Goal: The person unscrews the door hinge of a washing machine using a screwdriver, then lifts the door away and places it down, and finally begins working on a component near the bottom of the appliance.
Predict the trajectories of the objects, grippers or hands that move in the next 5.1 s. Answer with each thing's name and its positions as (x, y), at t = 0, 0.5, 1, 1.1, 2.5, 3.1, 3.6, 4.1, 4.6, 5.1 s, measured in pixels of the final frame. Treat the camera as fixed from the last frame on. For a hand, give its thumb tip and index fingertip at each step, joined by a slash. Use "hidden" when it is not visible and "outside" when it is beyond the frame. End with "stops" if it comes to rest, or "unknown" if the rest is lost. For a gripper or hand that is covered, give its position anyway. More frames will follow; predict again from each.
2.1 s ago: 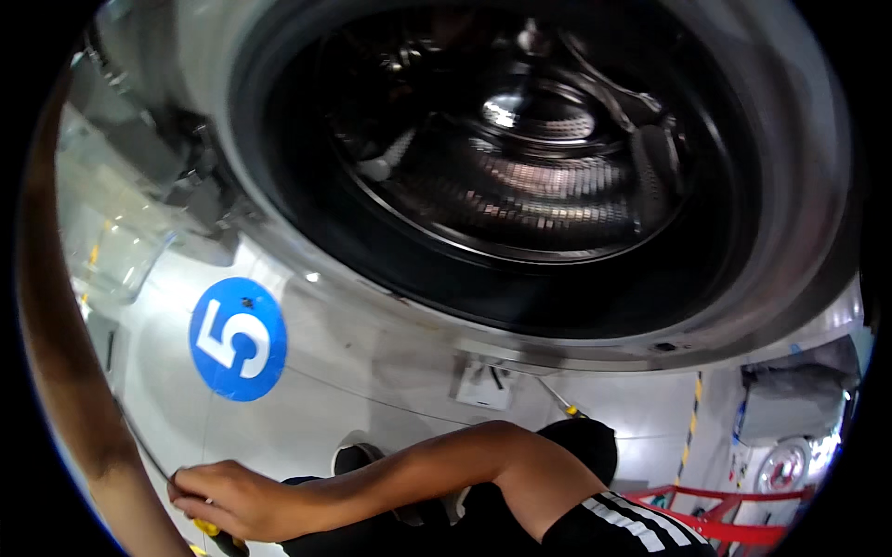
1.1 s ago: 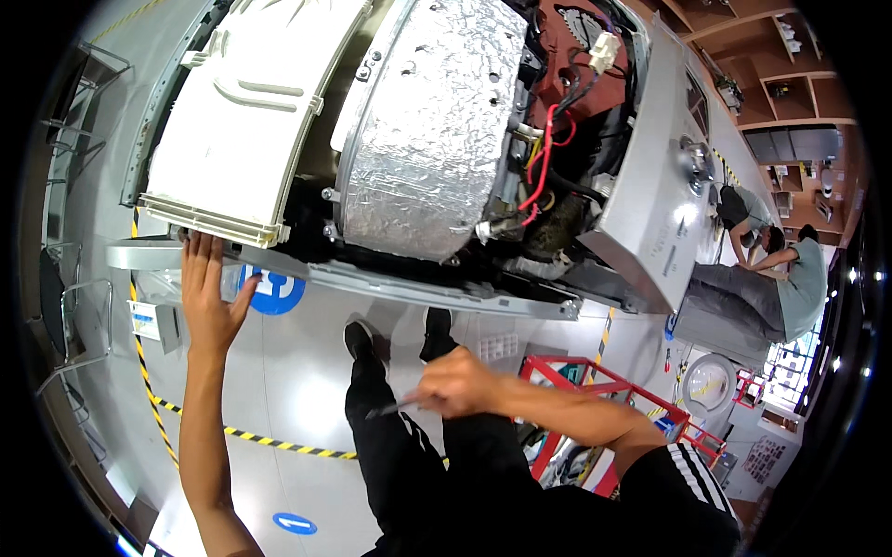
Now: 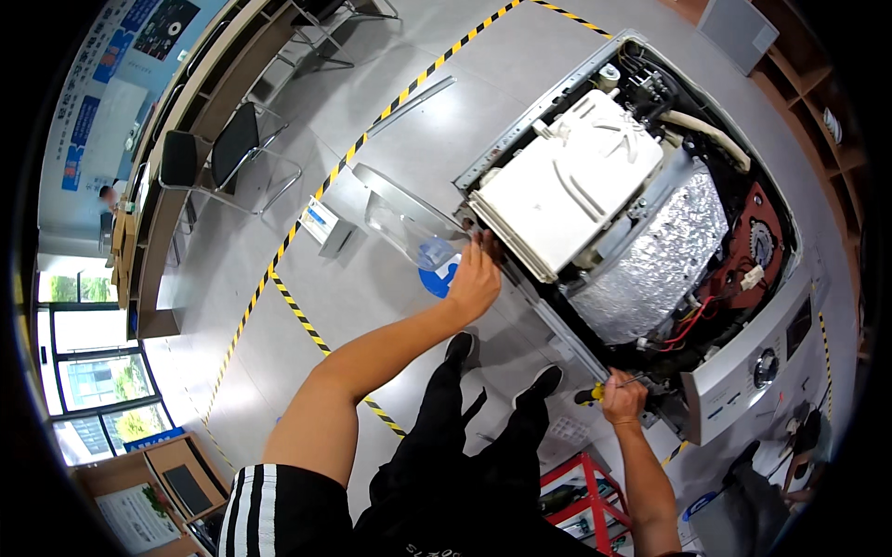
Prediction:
long screwdriver with yellow and black handle: (602, 391) (610, 398) (607, 390) (607, 386) (440, 513) (429, 513) (435, 510) (436, 508) (541, 420) (570, 380)
round washing machine door with glass window: (411, 223) (404, 222) (422, 244) (423, 245) (491, 337) (548, 318) (568, 349) stops
gray washing machine front panel: (537, 309) (540, 304) (548, 303) (552, 303) (589, 337) (589, 337) (593, 334) (597, 334) (594, 333) (601, 346)
left hand: (490, 278)/(489, 255) (413, 190)/(409, 186) (402, 237)/(386, 206) (401, 246)/(383, 216) (467, 344)/(463, 325) (520, 324)/(519, 302) (582, 374)/(631, 374) (580, 364)/(628, 367) stops
right hand: (611, 380)/(612, 370) (620, 386)/(622, 377) (617, 375)/(623, 364) (618, 373)/(625, 360) (458, 509)/(442, 504) (446, 511)/(430, 504) (453, 507)/(437, 500) (455, 505)/(439, 498) (562, 417)/(552, 404) (596, 384)/(589, 368)

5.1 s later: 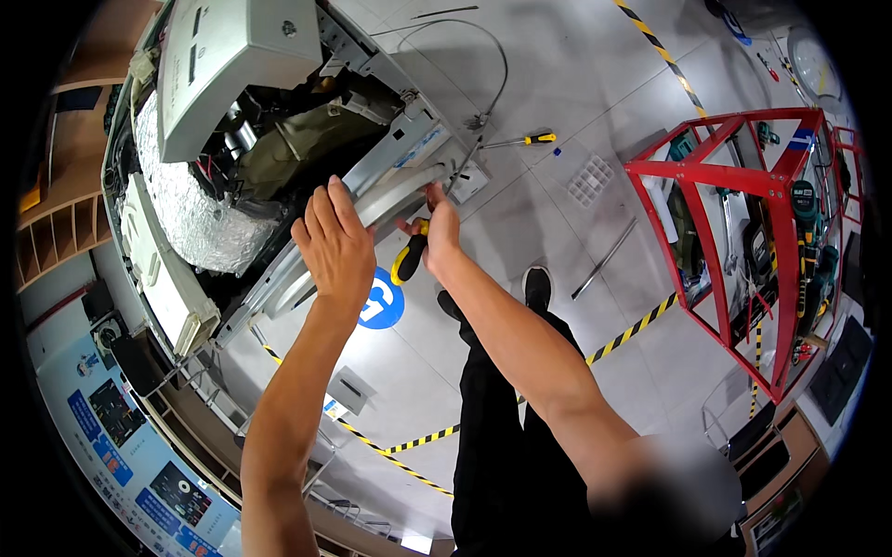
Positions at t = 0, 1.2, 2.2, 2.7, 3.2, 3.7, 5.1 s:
long screwdriver with yellow and black handle: (426, 223) (600, 338) (595, 350) (478, 248) (435, 212) (442, 211) (488, 253)
gray washing machine front panel: (348, 195) (338, 194) (334, 197) (329, 218) (344, 231) (340, 238) (354, 203)
left hand: (365, 225)/(332, 175) (355, 225)/(326, 172) (358, 226)/(329, 171) (305, 288)/(275, 254) (330, 291)/(293, 257) (328, 289)/(297, 258) (304, 288)/(274, 261)
right hand: (438, 182)/(416, 191) (589, 321)/(585, 335) (581, 336)/(581, 348) (486, 201)/(478, 205) (451, 167)/(448, 169) (458, 165)/(459, 166) (484, 228)/(484, 234)

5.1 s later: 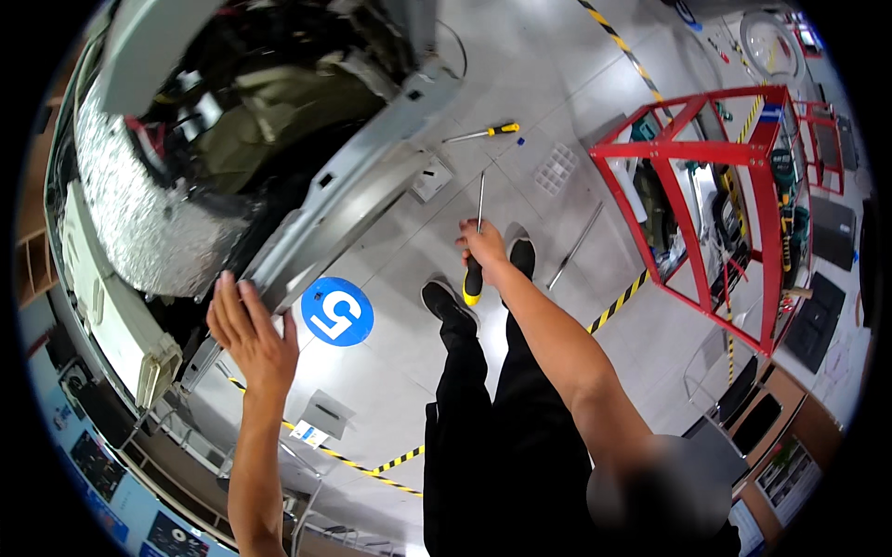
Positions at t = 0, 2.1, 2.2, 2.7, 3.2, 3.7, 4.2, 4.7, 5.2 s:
long screwdriver with yellow and black handle: (477, 248) (505, 191) stops
gray washing machine front panel: (328, 202) (354, 151) (400, 160) (400, 160) (405, 149) (391, 158) (399, 152) (398, 152) (388, 145)
right hand: (465, 223)/(463, 229) (414, 157)/(424, 139) stops

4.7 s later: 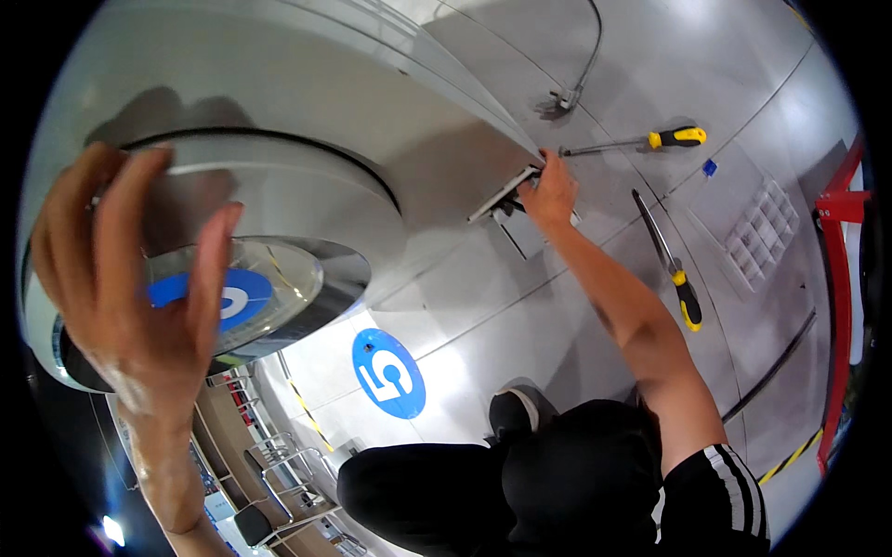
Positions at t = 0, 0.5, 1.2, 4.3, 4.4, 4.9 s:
gray washing machine front panel: (390, 153) (373, 137) (412, 173) (402, 155) (384, 169) (368, 108)
left hand: (187, 222)/(169, 146) (250, 238)/(205, 143) (192, 215)/(184, 149) unknown
right hand: (523, 183)/(544, 152) (524, 184)/(547, 151) (526, 190)/(533, 182) (525, 180)/(541, 152) (527, 180)/(543, 152) (527, 183)/(549, 152)

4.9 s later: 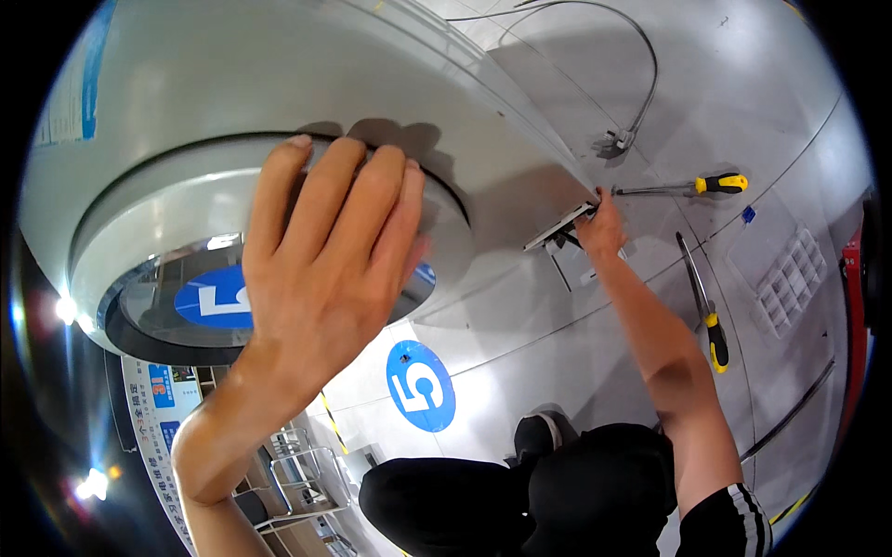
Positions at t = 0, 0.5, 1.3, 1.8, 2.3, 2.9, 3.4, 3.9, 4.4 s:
round washing machine door with glass window: (244, 285) (255, 290) (261, 273) (275, 290) (261, 288) stops
gray washing machine front panel: (446, 132) (429, 136) (449, 169) (471, 171) (455, 153) (406, 111) (321, 63) (422, 168) (358, 177)
left hand: (397, 245)/(403, 181) (414, 243)/(409, 195) (382, 227)/(399, 158) (321, 248)/(372, 153) (337, 259)/(385, 168) (345, 335)/(350, 324) (246, 271)/(193, 213) (263, 229)/(219, 163) (266, 227)/(222, 174)
right hand: (578, 217)/(600, 190) (577, 219)/(594, 193) (573, 218)/(598, 193) (583, 214)/(601, 189) (580, 221)/(598, 193) (582, 216)/(599, 192) (583, 203)/(602, 182) (592, 203)/(621, 189) (582, 219)/(581, 215)

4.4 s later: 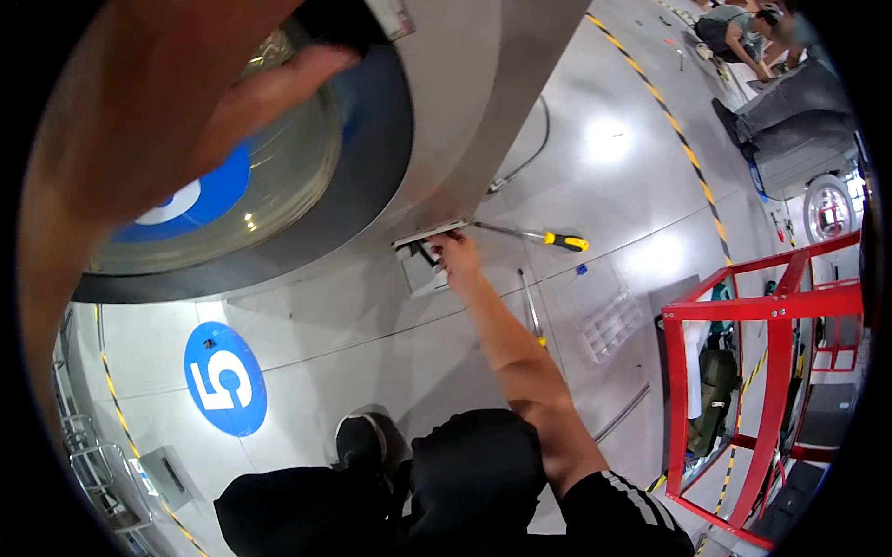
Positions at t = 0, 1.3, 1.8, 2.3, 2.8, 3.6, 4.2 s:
gray washing machine front panel: (509, 91) (509, 91) (509, 91) (509, 91) (521, 76) (504, 109) (493, 132)
left hand: (254, 69)/outside (279, 85)/outside (319, 94)/outside (313, 90)/outside (374, 132)/(475, 21) (385, 169)/(457, 106) (380, 145)/(454, 91)
right hand: (434, 237)/(433, 233) (426, 233)/(423, 232) (430, 235)/(427, 234) (434, 226)/(431, 227) (436, 225)/(462, 221) (437, 234)/(452, 232) (430, 234)/(447, 224)

